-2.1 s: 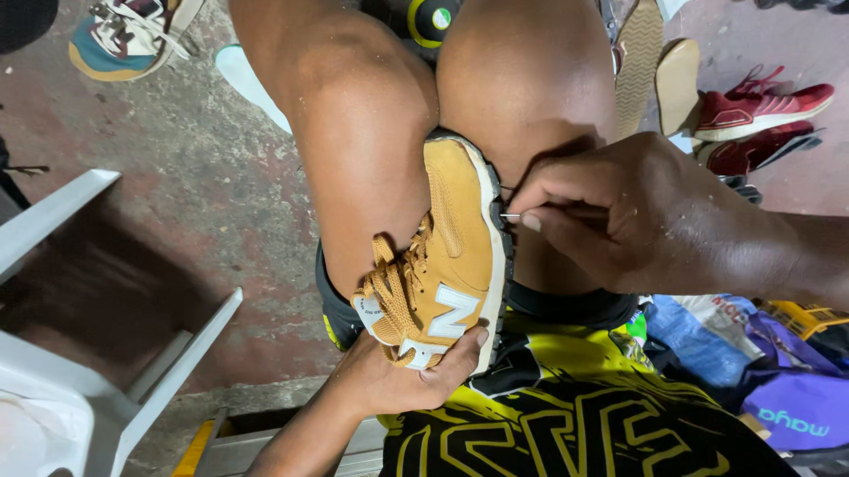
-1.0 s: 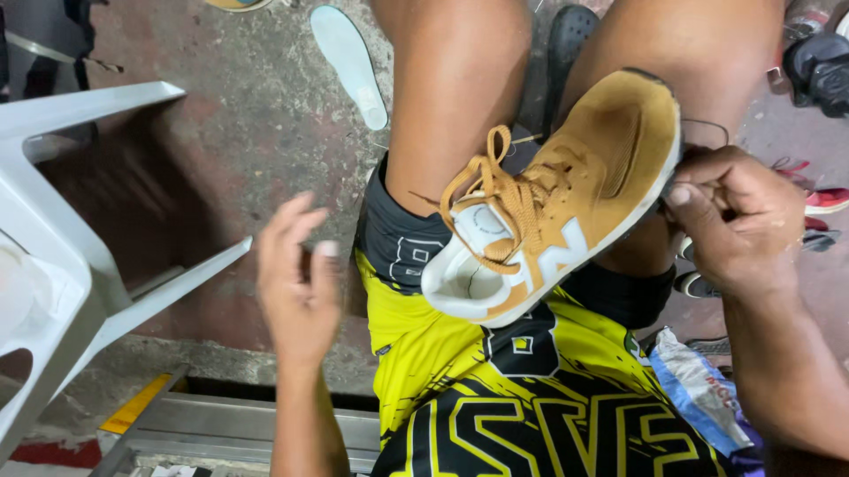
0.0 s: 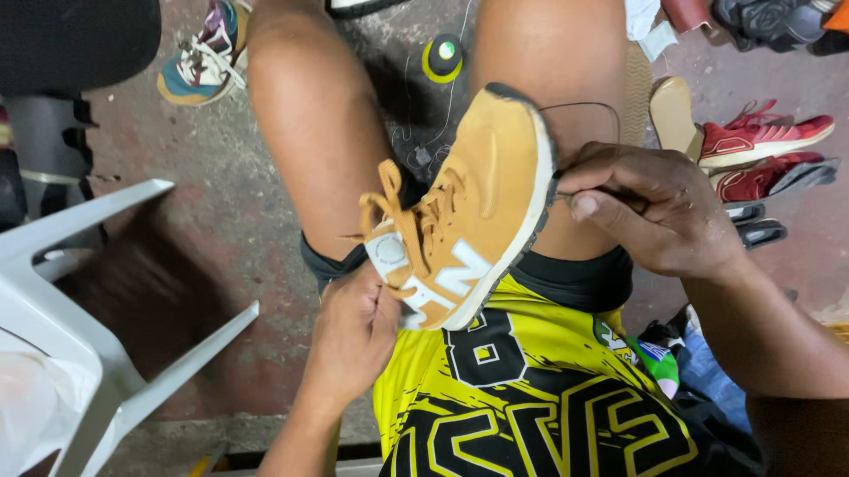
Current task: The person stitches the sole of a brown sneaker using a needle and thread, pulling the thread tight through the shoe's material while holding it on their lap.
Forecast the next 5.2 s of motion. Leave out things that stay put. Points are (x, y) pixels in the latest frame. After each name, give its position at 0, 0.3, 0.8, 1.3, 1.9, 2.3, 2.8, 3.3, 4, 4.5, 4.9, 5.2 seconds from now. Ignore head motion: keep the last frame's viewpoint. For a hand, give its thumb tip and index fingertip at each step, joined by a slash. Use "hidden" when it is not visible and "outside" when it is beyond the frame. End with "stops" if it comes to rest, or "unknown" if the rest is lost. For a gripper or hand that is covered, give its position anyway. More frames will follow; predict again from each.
brown sneaker with white N logo: (471, 212) (479, 203) (488, 205) (469, 224) (466, 231) (445, 227) (449, 236) (431, 242) (478, 177) stops
wooden-handled stitching awl: (597, 196) (621, 180) (626, 173) (588, 166) (557, 170) (508, 141) (532, 156) (545, 140) (597, 137) (559, 169) (552, 127) (513, 181)
black thread: (590, 105) (590, 105) (590, 105) (590, 105) (590, 105) (590, 105) (590, 105) (517, 115) (528, 121) (539, 85) (516, 145) (464, 170)
left hand: (396, 279)/(408, 270) (461, 281)/(474, 254) (466, 234)/(485, 205) (483, 275)/(501, 240) (497, 270)/(516, 228) (468, 281)/(484, 251) (469, 288)/(476, 249) (408, 259)/(441, 244) (321, 241)/(309, 219) (517, 148)/(523, 123) (450, 189)/(443, 184) (362, 191)/(352, 173)
right hand: (581, 203)/(567, 188) (589, 191)/(572, 178) (596, 179)/(584, 169) (629, 186)/(576, 162) (619, 180)/(565, 165) (553, 173)/(510, 138) (536, 183)/(537, 145) (519, 183)/(573, 131) (552, 173)/(624, 145) (536, 193)/(557, 160) (516, 155)/(509, 104) (486, 201)/(476, 161)

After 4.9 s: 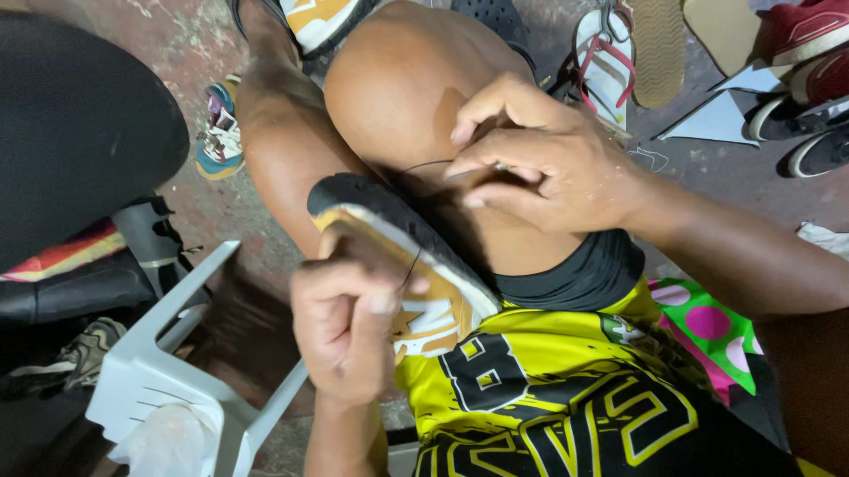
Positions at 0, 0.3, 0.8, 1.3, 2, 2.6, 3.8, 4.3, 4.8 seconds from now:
wooden-handled stitching awl: (501, 168) (466, 244) (496, 235) (507, 241) (576, 177) (530, 207) (501, 179) (495, 170) (492, 170)
black thread: (414, 258) (379, 286) (402, 268) (445, 263) (511, 206) (509, 203) (468, 183) (468, 164) (466, 164)
left hand: (389, 287)/(381, 285) (309, 313)/(301, 296) (345, 303)/(310, 258) (485, 274)/(427, 175) (495, 269)/(386, 165) (424, 361)/(433, 351) (405, 357)/(403, 393) (373, 377)/(396, 385) (370, 377)/(363, 369)
right hand: (475, 203)/(445, 164) (447, 267)/(419, 240) (491, 269)/(496, 270) (479, 271)/(478, 246) (597, 168)/(581, 132) (497, 271)/(467, 177) (452, 240)/(432, 161) (458, 228)/(440, 145) (455, 230)/(437, 147)

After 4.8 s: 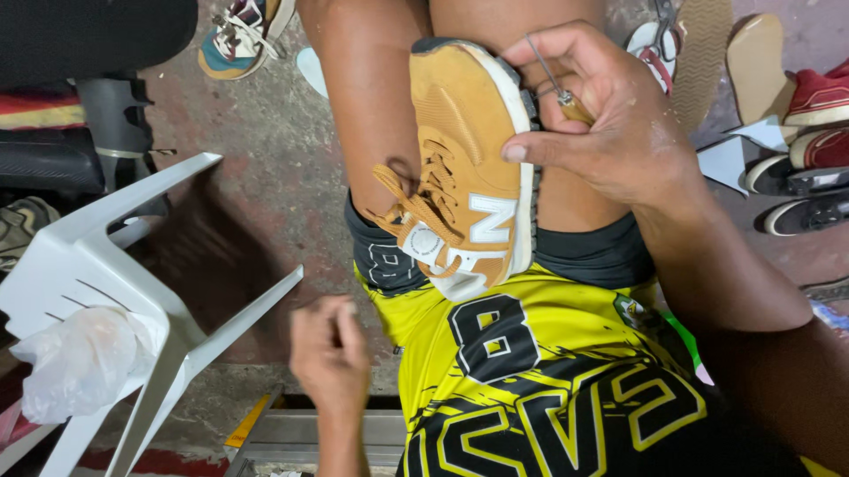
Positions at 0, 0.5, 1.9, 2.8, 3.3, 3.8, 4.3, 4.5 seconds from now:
brown sneaker with white N logo: (471, 170) (465, 179) (439, 199) (441, 217) (459, 210) (464, 173) (444, 238) (454, 243)
wooden-handled stitching awl: (566, 99) (545, 112) (545, 115) (511, 106) (486, 125) (605, 48) (628, 137) (529, 195)
black thread: (544, 86) (511, 111) hidden hidden hidden (546, 180) (582, 179) (582, 179)
left hand: (351, 310)/(346, 301) (455, 238)/(467, 226) (426, 243)/(411, 226) (453, 267)/(456, 252) (463, 269)/(465, 251) (503, 257)/(498, 232) (397, 305)/(426, 202) (397, 303)/(429, 201)
right hand: (507, 156)/(519, 62) (493, 169)/(494, 76) (517, 142)/(510, 95) (474, 124)/(491, 122) (452, 111)/(486, 116) (577, 33)/(576, 55) (624, 120)/(595, 93) (550, 200)/(522, 171)

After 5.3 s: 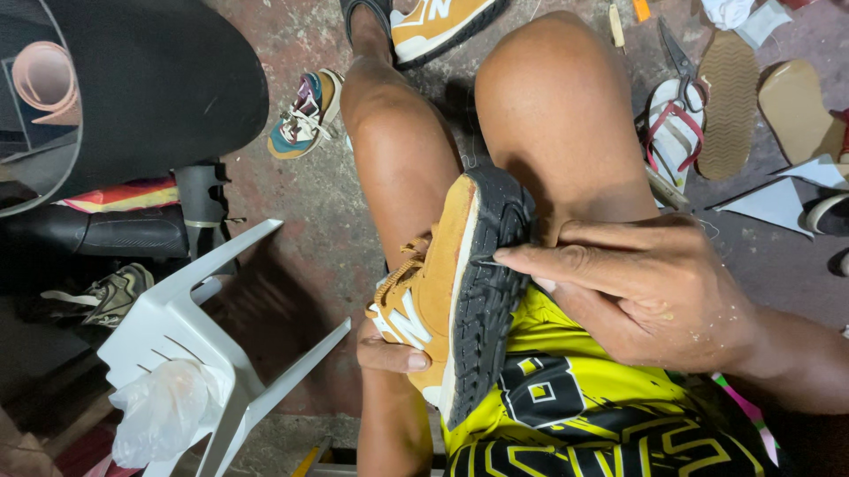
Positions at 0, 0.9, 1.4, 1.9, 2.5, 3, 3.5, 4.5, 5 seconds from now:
brown sneaker with white N logo: (458, 291) (478, 282) (482, 290) (482, 278) (519, 263) (552, 240) (523, 253) (538, 190) (519, 233)
wooden-handled stitching awl: (517, 265) (553, 215) (547, 224) (540, 221) (609, 207) (656, 205) (647, 188) (647, 188) (658, 189)
left hand: (412, 360)/(444, 264) (503, 354)/(488, 344) (501, 337)/(497, 336) (497, 326)/(502, 312) (425, 352)/(429, 338) (422, 314)/(405, 280) (436, 299)/(421, 289) (498, 279)/(493, 273) (543, 266)/(542, 237)
right hand: (556, 272)/(515, 249) (574, 207)/(537, 198) (560, 217)/(531, 202) (581, 225)/(529, 195) (583, 225)/(578, 217) (636, 215)/(612, 201) (458, 317)/(449, 274) (470, 287)/(461, 271) (624, 208)/(629, 174)

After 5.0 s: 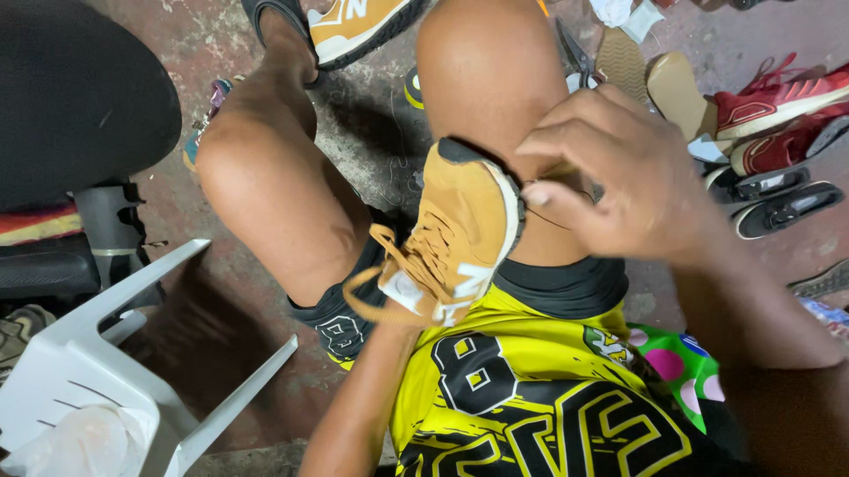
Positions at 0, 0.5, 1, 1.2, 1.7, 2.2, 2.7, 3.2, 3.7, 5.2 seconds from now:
brown sneaker with white N logo: (454, 232) (461, 252) (483, 253) (479, 255) (471, 255) (432, 258) (424, 268) (410, 161) stops
wooden-handled stitching awl: (564, 179) (564, 206) (591, 201) (589, 202) (567, 209) (502, 217) (526, 192) (558, 185) (529, 219) (545, 213)
black thread: (550, 221) (550, 221) (550, 221) (550, 221) (550, 221) (550, 221) (536, 245) (508, 206) (511, 221) (499, 173)
left hand: (476, 263)/(473, 234) (479, 289)/(477, 249) (508, 256)/(498, 209) (534, 224)/(522, 170) (483, 264)/(468, 224) (430, 275)/(438, 247) (420, 314)/(431, 289) (276, 303)/(276, 282) (486, 209)/(494, 182) (510, 221)/(468, 104)
right hand: (527, 203)/(527, 169) (565, 209)/(543, 208) (595, 207)/(564, 203) (594, 206)/(565, 203) (572, 211)/(535, 204) (507, 233)/(501, 198) (500, 222)/(558, 166) (524, 199)/(579, 169) (521, 246)/(528, 200) (563, 196)/(554, 166)

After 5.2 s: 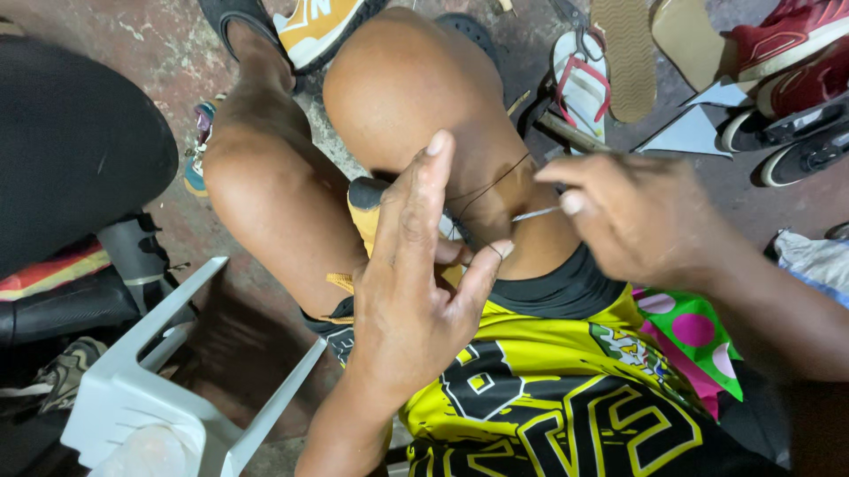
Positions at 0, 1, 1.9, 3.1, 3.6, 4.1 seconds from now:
brown sneaker with white N logo: (374, 219) (434, 269) (425, 247) (411, 243) (410, 250) (421, 262)
wooden-handled stitching awl: (557, 208) (543, 153) (529, 151) (503, 181) (545, 131) (462, 239)
black thread: (491, 188) (508, 193) (490, 178) (454, 183) (479, 167) hidden
left hand: (506, 241)/(438, 133) (444, 319)/(436, 310) (374, 368)/(369, 366) (412, 300)/(386, 278) (401, 310)/(379, 290) (442, 320)/(421, 304)
right hand: (571, 195)/(557, 164) (485, 199)/(493, 125) (483, 196)/(491, 117) (462, 244)/(446, 147) (513, 152)/(517, 163) (420, 244)/(451, 226)

